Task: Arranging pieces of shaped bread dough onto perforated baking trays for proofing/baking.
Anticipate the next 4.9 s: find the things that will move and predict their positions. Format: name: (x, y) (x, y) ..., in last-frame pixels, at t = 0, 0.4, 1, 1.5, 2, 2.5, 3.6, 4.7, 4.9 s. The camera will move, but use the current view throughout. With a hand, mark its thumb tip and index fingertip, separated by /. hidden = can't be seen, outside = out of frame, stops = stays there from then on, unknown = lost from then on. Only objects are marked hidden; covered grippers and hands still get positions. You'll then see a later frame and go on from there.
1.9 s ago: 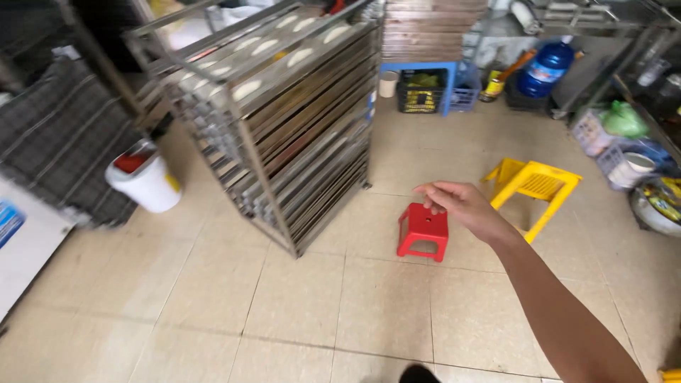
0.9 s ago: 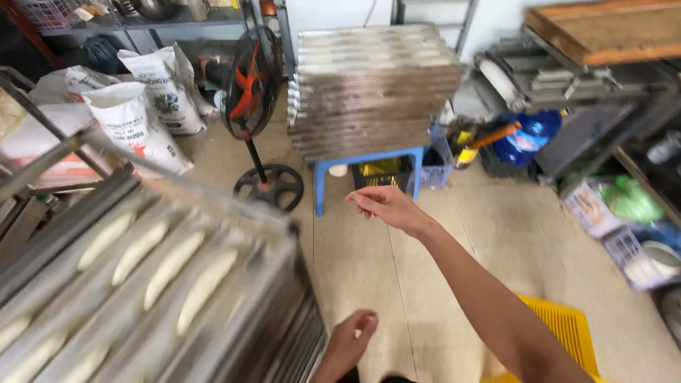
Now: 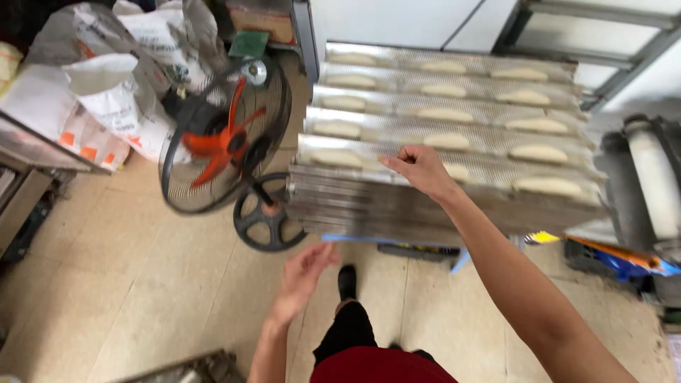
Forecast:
shaped dough piece: (353, 60) (353, 60) (351, 55) (359, 41) (360, 60) stops
left hand: (326, 250)/(333, 245) (311, 65)/(319, 69) (346, 41)/(350, 54) (350, 26)/(353, 31) (337, 42)/(337, 46) (335, 44)/(335, 42) (334, 61)/(335, 67) (330, 79)/(331, 93) (336, 92)/(336, 92)
right hand: (384, 159)/(406, 172) (354, 58)/(357, 59) (346, 45)/(346, 39) (359, 28)/(359, 29) (371, 47)/(373, 46) (367, 52)/(370, 47) (368, 68)/(370, 65) (330, 89)/(327, 80) (343, 95)/(341, 84)

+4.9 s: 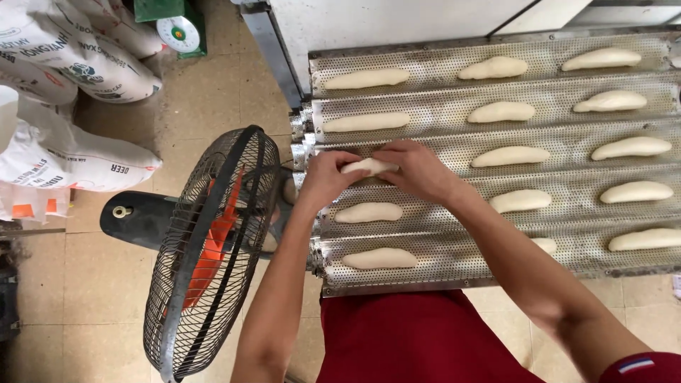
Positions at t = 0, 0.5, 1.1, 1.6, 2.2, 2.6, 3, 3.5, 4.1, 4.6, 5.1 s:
shaped dough piece: (368, 213) (368, 213) (368, 213) (368, 213) (374, 216) (373, 206) (383, 214) (383, 216) (377, 214) stops
shaped dough piece: (379, 259) (379, 259) (379, 259) (379, 259) (379, 259) (379, 259) (379, 259) (379, 259) (359, 266) (384, 267) (385, 272)
left hand: (366, 172)/(360, 160) (349, 156)/(349, 148) (339, 172)/(335, 162) (345, 177)/(345, 165) (364, 199)/(370, 210) (374, 218)/(369, 199) (349, 220)/(350, 209) (341, 224)/(337, 214) (349, 257)/(348, 242) (389, 277)/(381, 260) (358, 279)/(360, 264)
right hand: (381, 180)/(372, 159) (397, 160)/(392, 148) (416, 171)/(416, 157) (424, 172)/(421, 160) (374, 247)/(366, 223) (394, 233)/(386, 209) (416, 221)/(411, 203) (426, 220)/(427, 207) (367, 282)/(358, 270) (399, 290)/(394, 263) (423, 279)/(416, 260)

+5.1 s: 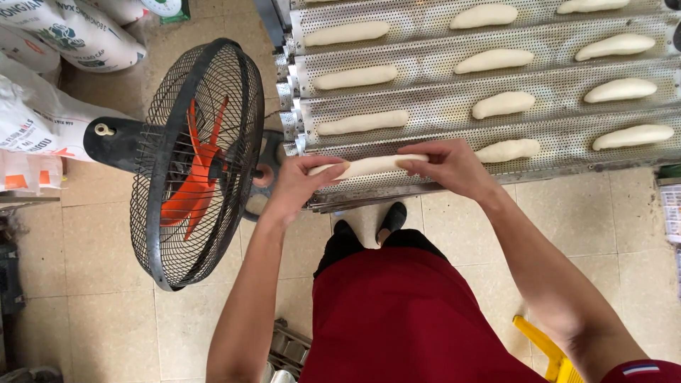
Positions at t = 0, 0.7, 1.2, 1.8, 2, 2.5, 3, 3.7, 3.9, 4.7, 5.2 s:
shaped dough piece: (368, 165) (373, 167) (414, 127) stops
shaped dough piece: (483, 16) (483, 16) (483, 16) (483, 16) (483, 16) (483, 16) (483, 16) (478, 10) (502, 1) (496, 1) (495, 8)
left hand: (340, 168)/(343, 158) (330, 169)/(327, 162) (432, 9)/(425, 8) outside outside outside outside outside outside outside (458, 14)/(458, 7)
right hand: (405, 167)/(399, 153) (421, 167)/(416, 156) outside outside outside outside outside (497, 1)/outside outside outside outside

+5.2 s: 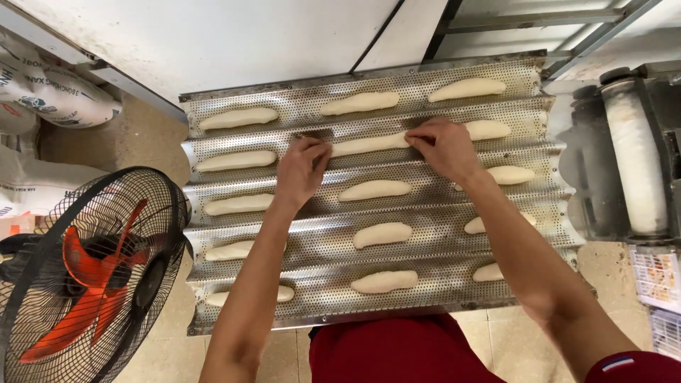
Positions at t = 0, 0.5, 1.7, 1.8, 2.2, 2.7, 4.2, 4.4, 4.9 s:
shaped dough piece: (375, 190) (348, 194) (371, 189) stops
shaped dough piece: (382, 235) (382, 235) (382, 235) (382, 235) (362, 239) (385, 234) stops
left hand: (327, 154)/(329, 147) (343, 183)/(344, 174) (333, 198)/(329, 190) (331, 200)/(327, 191) (348, 233)/(350, 222) (383, 245)/(378, 228) (343, 249)/(342, 238) (346, 260)/(345, 246) (391, 298)/(386, 281)
right hand: (408, 140)/(408, 133) (353, 203)/(342, 196) (409, 193)/(413, 179) (411, 193)/(414, 181) (364, 252)/(358, 242) (399, 252)/(393, 226) (423, 240)/(421, 231) (396, 287)/(389, 274) (400, 318)/(393, 290)

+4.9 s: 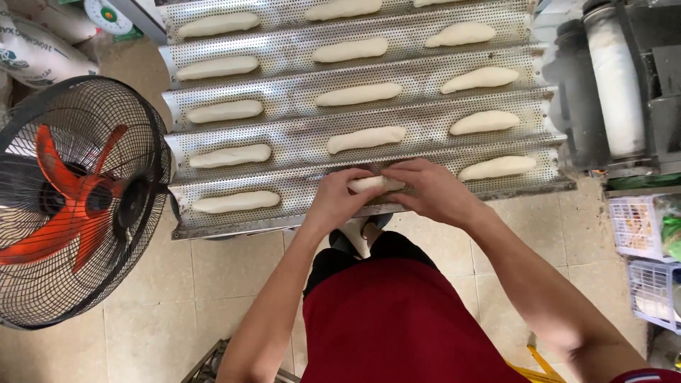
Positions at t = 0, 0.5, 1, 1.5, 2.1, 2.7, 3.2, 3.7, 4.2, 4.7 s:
shaped dough piece: (366, 139) (366, 139) (366, 139) (366, 139) (368, 137) (368, 134) (362, 136) (369, 133) (383, 110) (383, 110)
left hand: (377, 183)/(372, 173) (361, 176)/(362, 164) (328, 189)/(330, 178) (324, 193)/(319, 188) (337, 151)/(327, 144) (329, 135)/(324, 129) (321, 145)/(314, 136) (329, 145)/(328, 137) (339, 68)/(333, 63) outside
right hand: (386, 201)/(379, 174) (393, 176)/(390, 163) (415, 181)/(411, 168) (414, 183)/(415, 172) (406, 145)/(410, 137) (411, 129)/(409, 121) (404, 132)/(408, 121) (410, 131)/(410, 122) outside outside

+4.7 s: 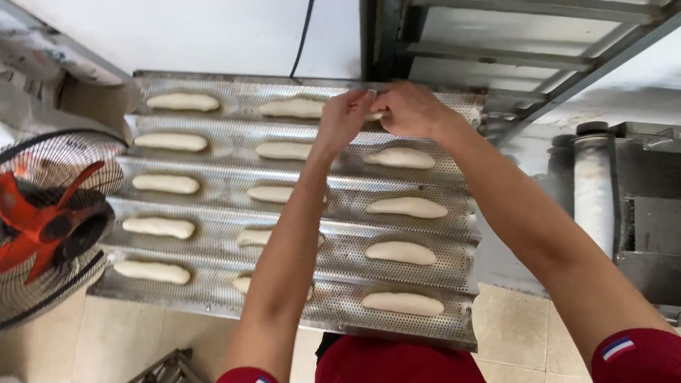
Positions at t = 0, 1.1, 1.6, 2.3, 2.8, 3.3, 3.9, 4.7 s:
shaped dough piece: (378, 113) (427, 114) (421, 113) stops
shaped dough piece: (399, 159) (399, 159) (378, 157) (417, 142) (427, 155) (420, 158) stops
shaped dough piece: (408, 207) (408, 207) (408, 207) (408, 207) (408, 207) (408, 207) (381, 205) (417, 203)
left hand: (370, 95)/(369, 97) (394, 110)/(387, 103) (375, 124)/(375, 117) (411, 133)/(411, 125) (391, 149)/(391, 142) (389, 156)/(383, 146) (381, 184)/(384, 174) (401, 200)/(402, 192)
right hand: (385, 121)/(376, 112) (455, 117)/(461, 101) (384, 165)/(378, 154) (432, 155)/(427, 133) (455, 158)/(455, 145) (461, 164)/(465, 152) (389, 218)/(380, 207) (450, 211)/(446, 195)

